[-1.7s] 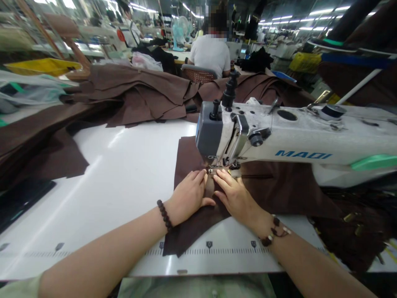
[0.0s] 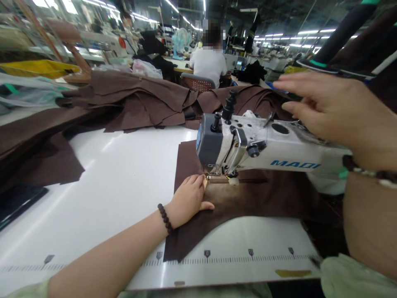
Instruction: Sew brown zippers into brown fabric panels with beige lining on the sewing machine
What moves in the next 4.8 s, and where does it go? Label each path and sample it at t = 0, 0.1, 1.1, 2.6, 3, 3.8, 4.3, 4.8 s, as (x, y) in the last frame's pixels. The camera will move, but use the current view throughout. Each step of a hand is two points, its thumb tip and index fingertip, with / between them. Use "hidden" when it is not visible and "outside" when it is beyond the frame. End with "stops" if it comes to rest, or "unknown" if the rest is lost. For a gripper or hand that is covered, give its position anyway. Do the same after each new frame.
brown fabric panel with zipper: (245, 192) (245, 192) (247, 188) (250, 191) (250, 190) (251, 191) (253, 191) (231, 239)
left hand: (214, 210)/(207, 182) (214, 209)/(207, 182) (214, 209)/(207, 182) (213, 208)/(206, 183) (213, 205)/(207, 180) (214, 204)/(206, 181) (213, 203)/(206, 180) (201, 193)/(205, 185)
right hand: (289, 104)/(281, 89) (279, 105)/(274, 99) unknown

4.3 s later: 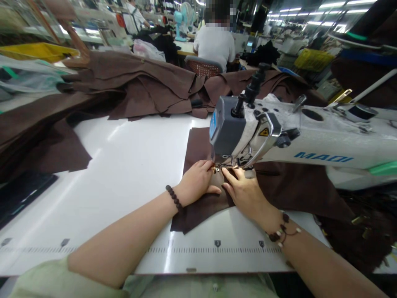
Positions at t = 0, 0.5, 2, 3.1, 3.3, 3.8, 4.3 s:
brown fabric panel with zipper: (265, 184) (242, 231) (240, 248) (253, 238) (264, 236) (263, 241) (233, 257)
left hand: (222, 194)/(215, 171) (211, 184)/(215, 176) (200, 280)/(218, 247) (232, 292)/(225, 274) (236, 284)/(230, 278) (237, 285)/(230, 287) (204, 241)/(211, 230)
right hand: (226, 183)/(223, 170) (235, 196)/(226, 188) (238, 209)/(225, 194) (280, 286)/(265, 253) (275, 285)/(265, 262) outside/(254, 259) outside/(226, 282)

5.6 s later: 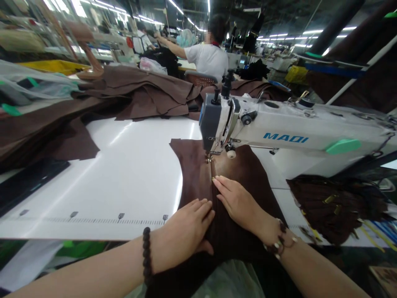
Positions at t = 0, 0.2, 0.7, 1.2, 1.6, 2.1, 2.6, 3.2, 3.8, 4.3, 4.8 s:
brown fabric panel with zipper: (220, 219) (221, 217) (218, 212) (216, 208) (216, 202) (217, 193) (212, 187) (213, 180) (212, 172) (213, 172) (215, 170)
left hand: (214, 253)/(214, 211) (213, 246)/(213, 211) (208, 245)/(213, 212) (210, 229)/(212, 202) (209, 216)/(210, 193) (207, 205)/(210, 184) (207, 213)/(213, 195) (207, 198)/(212, 183) (207, 181)/(213, 170) (209, 188)/(213, 172) (209, 183)/(213, 170)
right hand: (221, 197)/(213, 183) (219, 193)/(212, 181) (219, 193)/(212, 181) (216, 184)/(211, 171) (213, 173)/(211, 162) (217, 169)/(213, 160) (219, 189)/(213, 173) (216, 178)/(213, 163) (214, 166)/(213, 166) (214, 166)/(213, 167) (214, 166)/(213, 169)

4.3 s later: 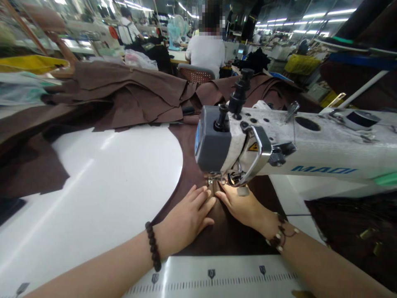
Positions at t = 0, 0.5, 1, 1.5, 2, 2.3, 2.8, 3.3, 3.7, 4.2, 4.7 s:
brown fabric panel with zipper: (217, 197) (219, 195) (217, 190) (218, 192) (218, 193) (219, 194) (246, 224) (239, 222) (242, 221) (239, 219) (238, 217)
left hand: (214, 221)/(217, 199) (213, 215)/(217, 195) (213, 205)/(215, 190) (213, 203)/(214, 190) (211, 203)/(216, 192) (208, 201)/(214, 190) (211, 204)/(207, 190) (216, 215)/(210, 187) (215, 214)/(208, 188) (215, 207)/(208, 184) (215, 208)/(207, 184)
right hand: (218, 190)/(216, 189) (218, 190)/(216, 191) (222, 179)/(212, 182) (220, 178)/(212, 183) (222, 181)/(217, 184) (220, 183)/(219, 185) (223, 203)/(218, 191) (222, 200)/(213, 184) (221, 199)/(213, 184) (219, 195)/(213, 180) (220, 195)/(213, 183)

